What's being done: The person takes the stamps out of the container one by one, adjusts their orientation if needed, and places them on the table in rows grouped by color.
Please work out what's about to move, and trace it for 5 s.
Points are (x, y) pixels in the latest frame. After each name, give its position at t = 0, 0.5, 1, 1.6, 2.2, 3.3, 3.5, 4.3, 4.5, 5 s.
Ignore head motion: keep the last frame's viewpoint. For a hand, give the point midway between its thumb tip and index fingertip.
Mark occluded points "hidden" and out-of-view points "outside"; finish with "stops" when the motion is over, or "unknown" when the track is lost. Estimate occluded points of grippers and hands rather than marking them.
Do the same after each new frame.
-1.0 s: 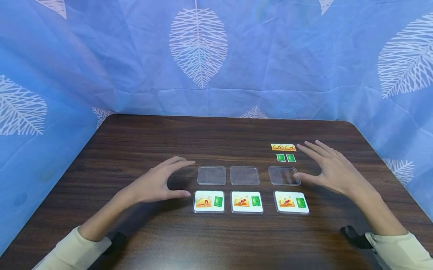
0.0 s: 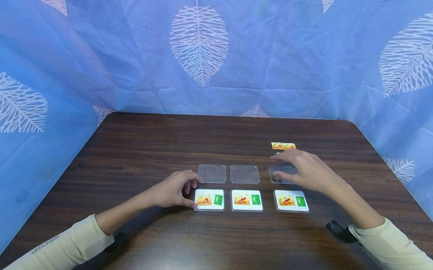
right hand: (278, 167) (265, 170) (252, 175) (235, 187) (218, 197) (215, 200) stops

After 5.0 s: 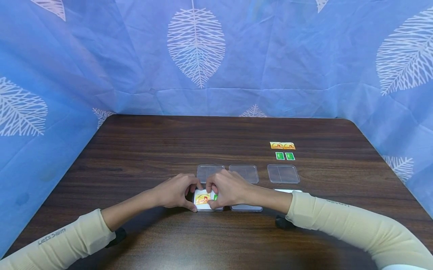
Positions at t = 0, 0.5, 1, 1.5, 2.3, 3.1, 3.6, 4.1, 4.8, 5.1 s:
orange and yellow stamp: (204, 199) (203, 197) (205, 197) (207, 193) (208, 199) (207, 199) (209, 194) (236, 177) (261, 160) (270, 152)
right hand: (215, 200) (215, 198) (218, 195) (220, 194) (216, 199) (215, 197) (219, 190) (246, 172) (270, 157) (281, 150)

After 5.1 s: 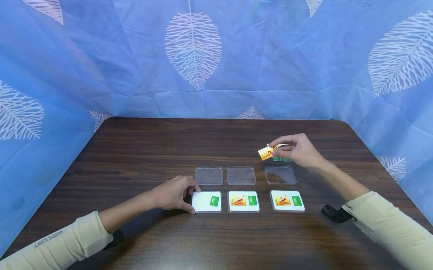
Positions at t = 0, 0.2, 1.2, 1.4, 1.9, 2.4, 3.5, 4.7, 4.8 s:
orange and yellow stamp: (267, 153) (270, 151) (288, 140) (291, 139) (295, 143) (298, 146) stops
right hand: (277, 151) (281, 148) (299, 138) (301, 137) (306, 140) (307, 143) (306, 147) (290, 147) (286, 148)

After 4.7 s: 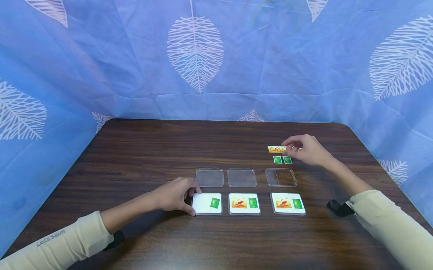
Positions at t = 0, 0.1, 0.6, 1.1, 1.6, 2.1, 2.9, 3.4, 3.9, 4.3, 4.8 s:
right hand: (291, 149) (287, 150) (265, 163) (253, 170) (242, 178) (233, 185) (225, 197) (222, 200) (222, 204) stops

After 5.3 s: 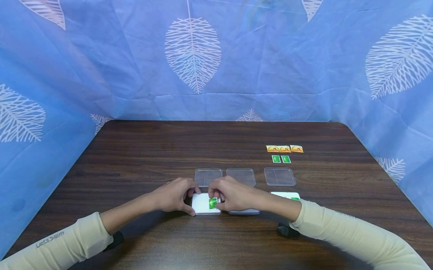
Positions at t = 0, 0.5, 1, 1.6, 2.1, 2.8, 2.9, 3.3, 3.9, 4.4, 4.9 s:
small green stamp: (212, 202) (213, 202) (215, 200) (220, 195) (224, 191) (230, 183) (232, 182) (243, 174) (256, 167) (262, 163) (271, 160)
right hand: (219, 203) (219, 199) (220, 196) (224, 192) (231, 187) (238, 182) (240, 180) (251, 172) (264, 167) (270, 162) (279, 158)

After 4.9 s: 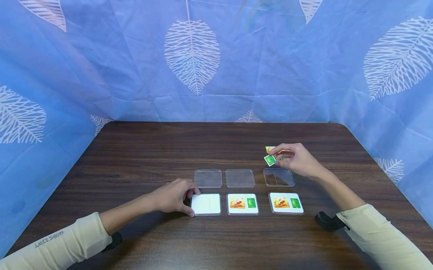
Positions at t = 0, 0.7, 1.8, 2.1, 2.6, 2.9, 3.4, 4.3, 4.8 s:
small green stamp: (270, 160) (286, 155) (295, 158) (295, 159) (294, 160) (294, 160) (294, 160) (295, 161) hidden
left hand: (202, 206) (202, 205) (202, 206) (202, 206) (203, 206) (202, 206) (202, 206) (203, 205) (219, 200)
right hand: (279, 159) (294, 154) (303, 155) (303, 157) (301, 159) (302, 159) (302, 160) (298, 155) (289, 158)

